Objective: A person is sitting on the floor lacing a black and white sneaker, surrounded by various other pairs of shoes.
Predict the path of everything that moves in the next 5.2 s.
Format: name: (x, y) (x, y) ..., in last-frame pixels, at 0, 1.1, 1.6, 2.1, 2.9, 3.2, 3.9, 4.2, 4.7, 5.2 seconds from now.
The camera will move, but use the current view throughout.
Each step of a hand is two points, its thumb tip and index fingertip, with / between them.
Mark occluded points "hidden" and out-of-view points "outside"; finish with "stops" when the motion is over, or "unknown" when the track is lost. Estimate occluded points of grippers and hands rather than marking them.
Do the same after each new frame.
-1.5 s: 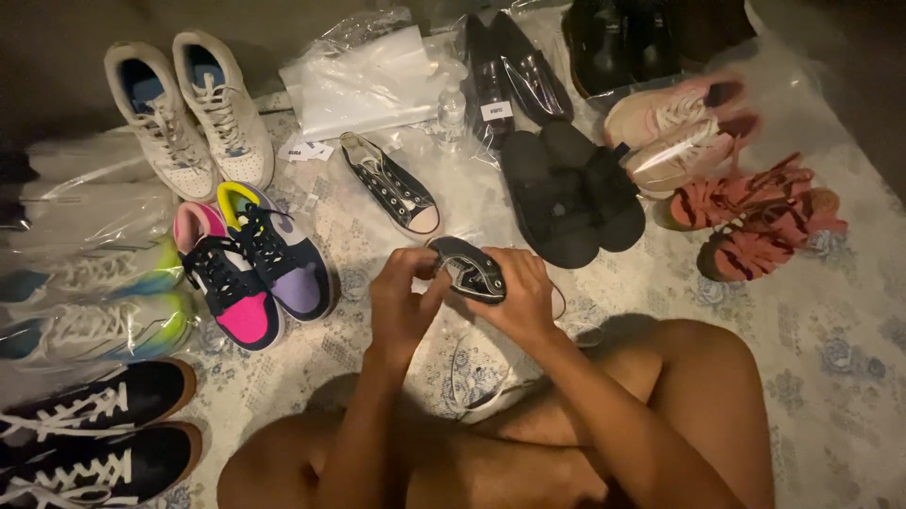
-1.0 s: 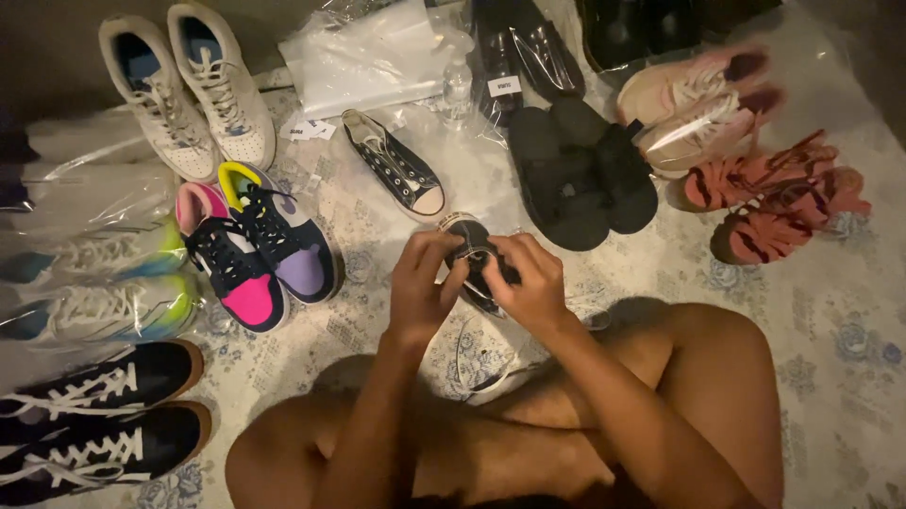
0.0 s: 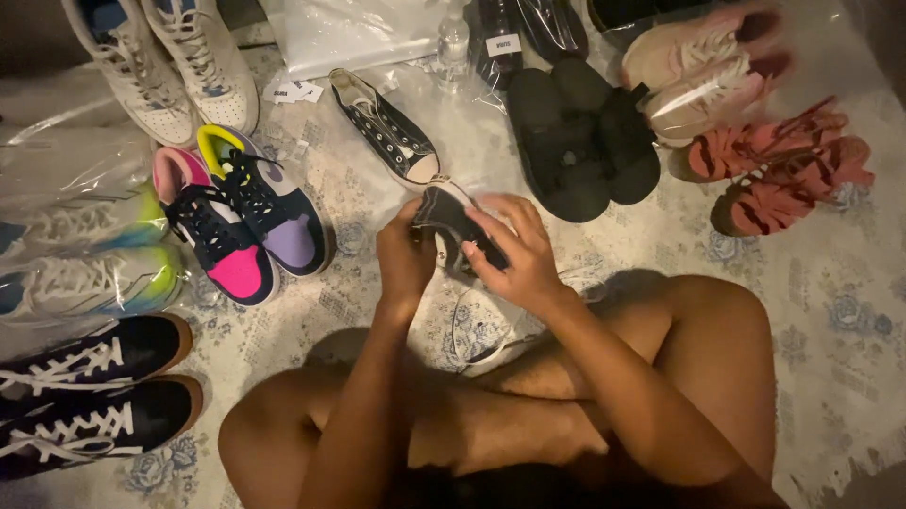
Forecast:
black and white canvas sneaker: (459, 230) (468, 203) (472, 204) (467, 210) (462, 222) (463, 229) (476, 218) (467, 227) (487, 209) (503, 206)
white shoelace: (474, 332) (490, 299) (484, 286) (488, 298) (490, 306) (490, 296) (508, 251) (500, 249) (491, 260) (496, 260)
left hand: (427, 221)/(433, 199) (434, 202)/(445, 213) (439, 204)/(445, 222) (424, 203)/(429, 187) (385, 201)/(395, 167) (409, 207)/(392, 170) (399, 202)/(396, 222) (404, 221)/(396, 237) (452, 183)/(451, 174) (483, 247)/(477, 248)
right hand: (463, 240)/(464, 209) (500, 280)/(492, 224) (508, 260)/(500, 240) (493, 286)/(514, 197) (493, 288)/(503, 201) (525, 311)/(495, 256) (543, 187)/(515, 212) (529, 202)/(523, 215) (494, 264)/(508, 283) (482, 279)/(500, 286)

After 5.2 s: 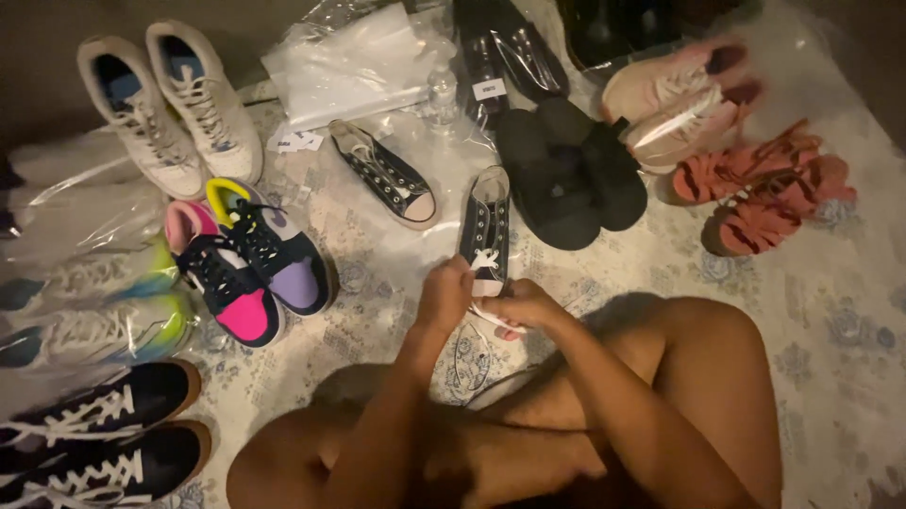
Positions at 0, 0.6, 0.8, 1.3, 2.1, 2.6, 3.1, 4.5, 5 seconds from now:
black and white canvas sneaker: (486, 236) (462, 253) stops
white shoelace: (487, 287) (471, 306) (473, 300) (466, 278) (450, 279) (466, 284) (467, 283) (466, 295) (467, 295)
left hand: (474, 275)/(468, 277) (464, 296)/(463, 293) (475, 304)/(474, 305) (415, 245)/(426, 258) (416, 266)/(418, 290) (373, 283)/(373, 263) (391, 241)/(391, 221) (427, 251)/(420, 248) (423, 260)/(428, 249)
right hand: (475, 306)/(494, 312) (478, 309)/(490, 323) (479, 279)/(486, 315) (485, 317)/(483, 331) (475, 299)/(462, 279) (524, 305)/(519, 304) (540, 320)/(537, 322) (531, 367)/(525, 363) (528, 389)/(510, 385)

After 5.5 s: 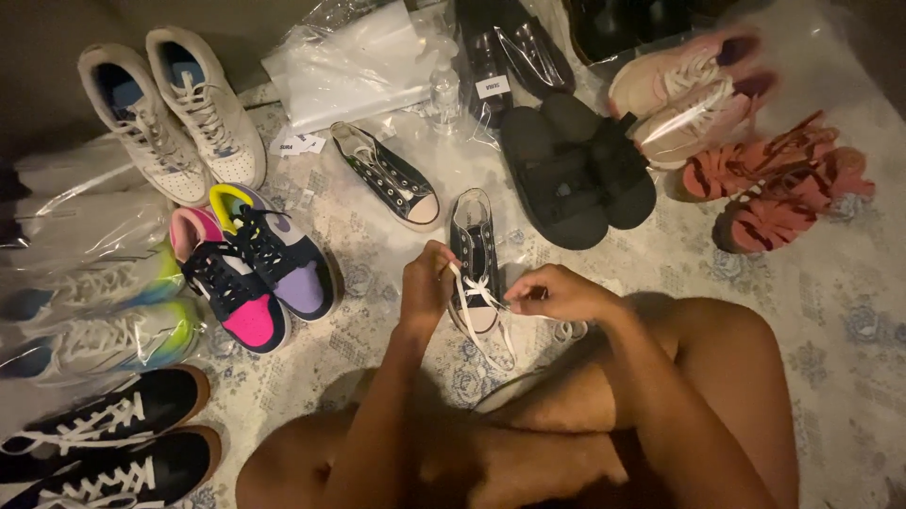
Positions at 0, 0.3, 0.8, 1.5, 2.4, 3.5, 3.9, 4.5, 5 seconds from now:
white shoelace: (478, 298) (478, 295) (475, 298) (479, 293) (469, 280) (484, 283) (492, 281) (506, 285) (511, 278)
left hand: (453, 264)/(451, 261) (463, 260)/(458, 262) (469, 264)/(458, 267) (477, 267)/(466, 261) (419, 242)/(450, 253) (412, 233)/(442, 249) (432, 241)/(446, 249) (456, 261)/(463, 259) (460, 262)/(473, 263)
right hand: (514, 309)/(513, 305) (498, 279)/(486, 264) (485, 270)/(487, 259) (479, 276)/(470, 264) (498, 286)/(495, 285) (551, 303)/(547, 305) (566, 274)/(562, 284) (613, 310)/(608, 317) (667, 261)/(656, 269)

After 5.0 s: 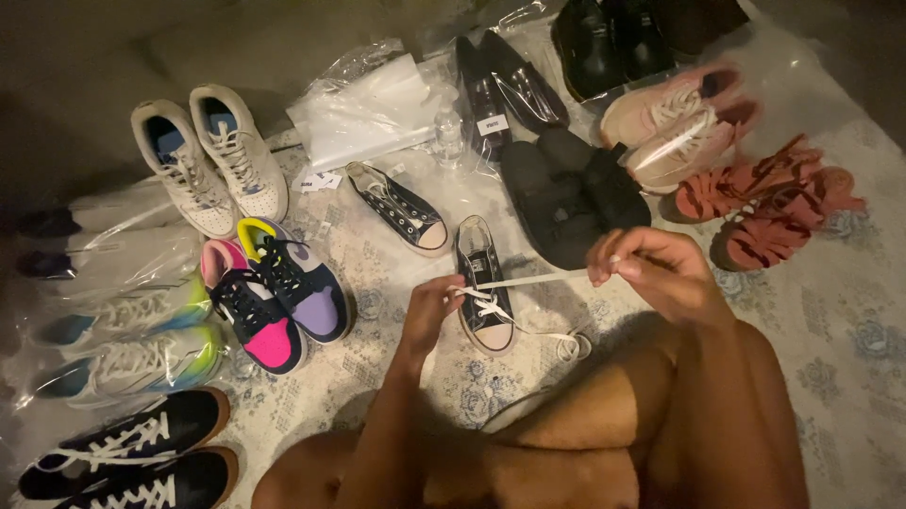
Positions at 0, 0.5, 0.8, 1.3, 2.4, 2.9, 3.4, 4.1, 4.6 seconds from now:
white shoelace: (495, 290) (499, 288) (500, 289) (498, 293) (498, 299) (479, 302) stops
left hand: (453, 280)/(466, 282) (456, 280)/(470, 275) (456, 282)/(458, 302) (469, 279)/(466, 299) (474, 299)/(480, 287) (473, 296)/(471, 303) (462, 305)/(462, 297) (469, 301)/(467, 287) (471, 305)/(464, 286)
right hand: (624, 264)/(616, 273) (627, 262)/(621, 269) (640, 255)/(634, 260) (659, 266)/(652, 274) (618, 263)/(617, 271) (487, 308)/(478, 293) (483, 299)/(479, 296) (499, 296)/(496, 292) (499, 305)/(498, 302)

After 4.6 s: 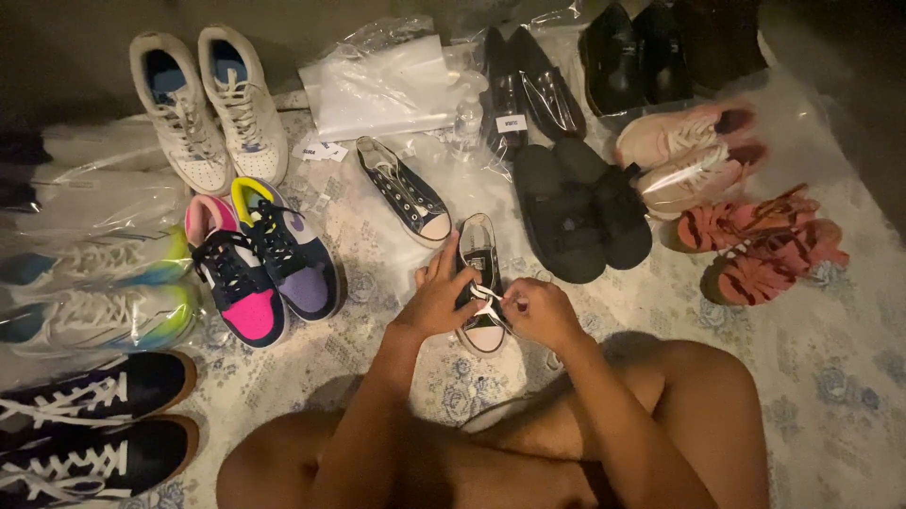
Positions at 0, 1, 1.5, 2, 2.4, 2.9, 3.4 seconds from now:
left hand: (481, 302)/(476, 281) (486, 318)/(477, 280) (503, 328)/(455, 273) (510, 324)/(463, 277) (509, 325)/(464, 277) (490, 327)/(471, 301) (490, 321)/(489, 310)
right hand: (510, 306)/(510, 302) (496, 293)/(497, 294) (496, 302)/(497, 300) (510, 302)/(509, 307) (512, 301)/(508, 306) (501, 325)/(515, 314) (511, 317)/(520, 317)

